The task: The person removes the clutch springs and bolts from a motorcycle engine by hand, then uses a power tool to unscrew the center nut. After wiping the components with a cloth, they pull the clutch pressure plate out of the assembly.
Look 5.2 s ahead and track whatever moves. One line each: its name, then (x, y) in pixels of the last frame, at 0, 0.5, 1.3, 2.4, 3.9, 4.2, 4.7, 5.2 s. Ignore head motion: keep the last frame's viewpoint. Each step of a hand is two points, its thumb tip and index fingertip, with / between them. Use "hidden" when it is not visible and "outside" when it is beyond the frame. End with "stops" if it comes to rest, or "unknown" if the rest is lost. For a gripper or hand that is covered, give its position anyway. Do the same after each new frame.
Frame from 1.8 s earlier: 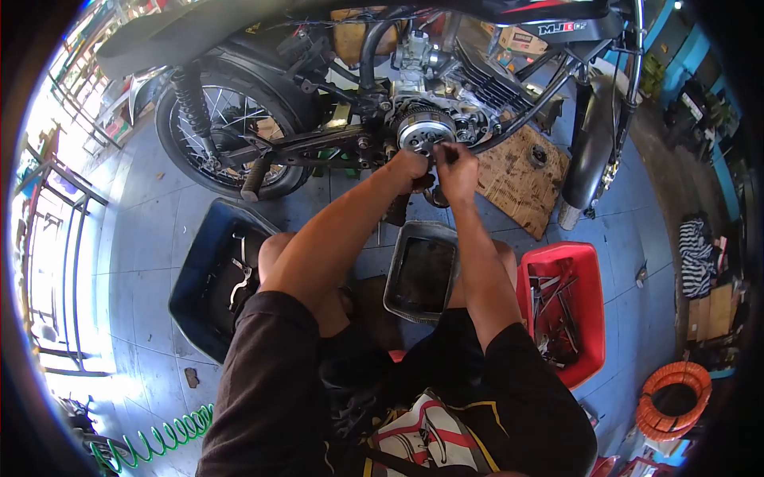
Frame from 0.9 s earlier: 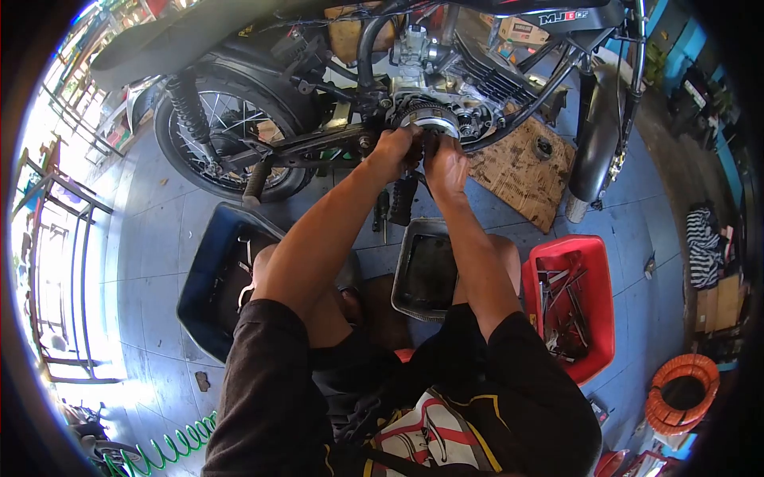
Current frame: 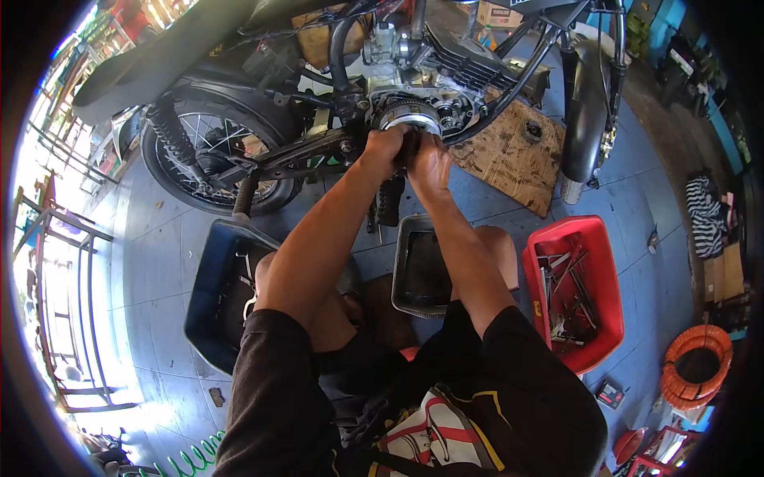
right hand: (413, 140)/(418, 141) (413, 138)/(417, 142) (409, 141)/(417, 139) (397, 143)/(408, 135) (407, 143)/(414, 137) (405, 142)/(414, 138) (411, 139)/(417, 136) (414, 139)/(419, 136)

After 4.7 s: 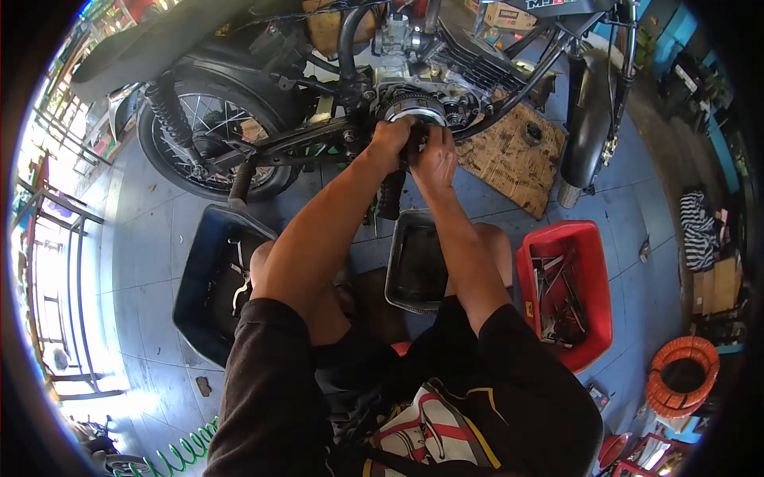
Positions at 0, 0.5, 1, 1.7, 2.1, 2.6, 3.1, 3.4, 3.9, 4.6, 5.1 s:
left hand: (411, 120)/(414, 126) (412, 121)/(415, 126) (413, 122)/(416, 126) (415, 120)/(413, 127) (415, 118)/(413, 125) (416, 119)/(411, 118) (421, 112)/(420, 104) (421, 115)/(414, 112) (429, 139)/(427, 136) (150, 240)/(169, 242) (310, 362)/(310, 359)
right hand: (418, 133)/(424, 130) (420, 133)/(426, 130) (421, 131)/(426, 133) (416, 132)/(422, 129) (415, 135)/(423, 130) (409, 143)/(422, 126) (411, 147)/(426, 129) (417, 142)/(433, 128) (423, 150)/(429, 141) (481, 142)/(486, 136) (457, 176)/(459, 169)

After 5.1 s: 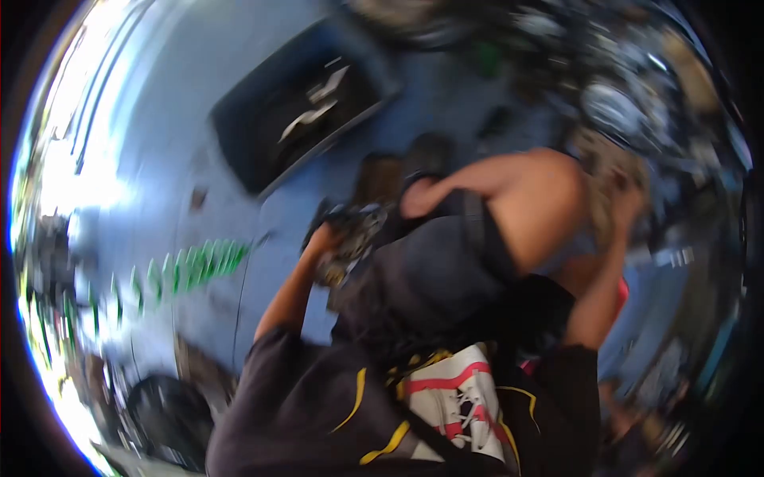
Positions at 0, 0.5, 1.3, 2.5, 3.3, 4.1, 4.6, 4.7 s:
clutch pressure plate with disc stack: (611, 110) (611, 110) (614, 98) (613, 128) hidden hidden hidden hidden
left hand: (343, 232)/(343, 229) (372, 131)/(359, 119) (605, 93)/(584, 87) (605, 139)/(607, 105) (292, 180)/(285, 165) (338, 261)/(335, 259) (360, 235)/(347, 221) (364, 225)/(351, 209)
right hand: (611, 175)/(614, 170) (629, 148)/(649, 143) (631, 133)/(649, 133) (631, 159)/(647, 152) (610, 197)/(618, 184) (609, 120)/(618, 124) (607, 126)/(614, 133) (606, 133)/(613, 139)

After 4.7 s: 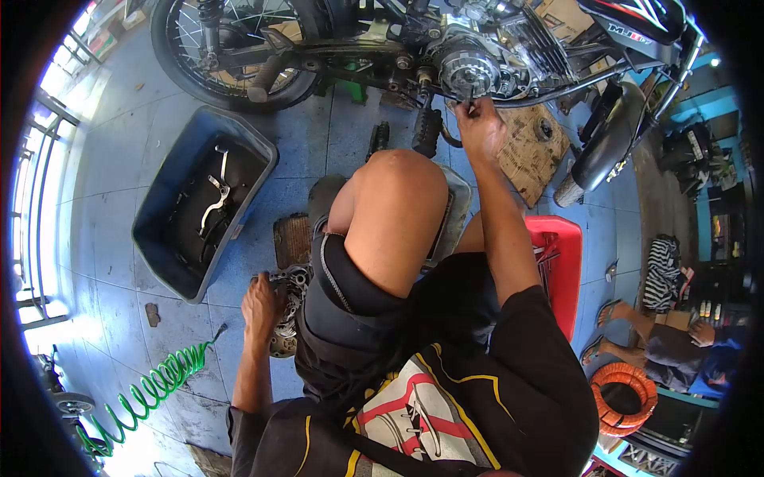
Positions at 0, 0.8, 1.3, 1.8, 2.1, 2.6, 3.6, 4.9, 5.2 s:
black cordless impact wrench: (561, 363) (561, 363) (561, 363) (561, 363) (561, 363) (505, 372) (540, 171) (555, 149) (551, 149)
left hand: (282, 288)/(267, 279) (253, 167)/(265, 160) (217, 204)/(215, 206) (249, 65)/(255, 69) outside (517, 39)/(513, 30) (516, 70)/(514, 82) (463, 75)/(436, 79) (467, 73)/(449, 77)
right hand: (465, 104)/(475, 106) (359, 164)/(346, 136) (540, 257)/(550, 249) (459, 347)/(461, 346) (444, 383)/(462, 377) (468, 342)/(482, 329) (549, 179)/(555, 135) (485, 160)/(506, 115) (486, 160)/(501, 114)

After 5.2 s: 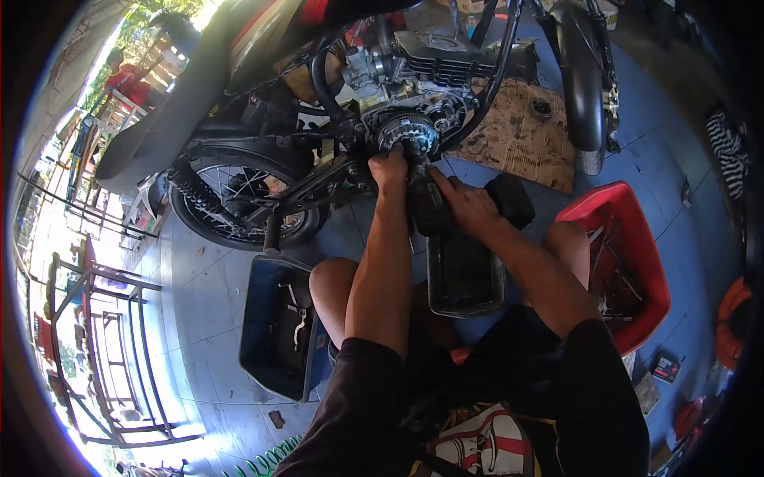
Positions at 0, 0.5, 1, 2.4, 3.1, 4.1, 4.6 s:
black cordless impact wrench: (431, 205) (428, 209) (425, 204) (416, 202) (412, 203) (398, 209) (403, 212)
right hand: (455, 209)/(435, 166) (452, 208)/(437, 166) (453, 204)/(436, 166) (447, 209)/(433, 168) (444, 212)/(434, 167) (434, 215)/(433, 166) (443, 215)/(433, 165)

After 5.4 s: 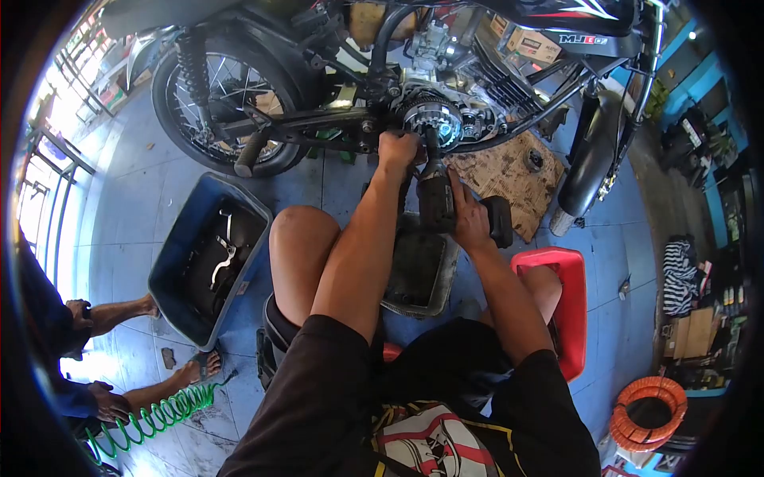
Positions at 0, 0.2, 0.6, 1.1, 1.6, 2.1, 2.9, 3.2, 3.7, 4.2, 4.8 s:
black cordless impact wrench: (438, 199) (438, 205) (448, 231) (466, 286) (487, 294) (507, 308) hidden hidden hidden hidden hidden
dark metal nut socket: (431, 143) (430, 149) (428, 172) (433, 190) hidden hidden (271, 304) hidden hidden hidden hidden
left hand: (416, 137)/(417, 141) (419, 136)/(420, 137) (422, 139)/(423, 149) (422, 167)/(423, 167) (216, 214)/(226, 233) (268, 318)/(271, 323) (272, 274)/(270, 280) (285, 347)/(287, 347) (274, 368)/(266, 365) (269, 356)/(256, 352) (275, 343)/(257, 333)
right hand: (455, 207)/(455, 167) (454, 209)/(453, 172) (458, 237)/(458, 196) (459, 294)/(459, 248) (486, 292)/(484, 259) (503, 310)/(508, 280) (527, 311)/(535, 295) (493, 224)/(498, 212) (435, 156)/(443, 148) (422, 172)/(431, 163) (433, 171)/(444, 157)

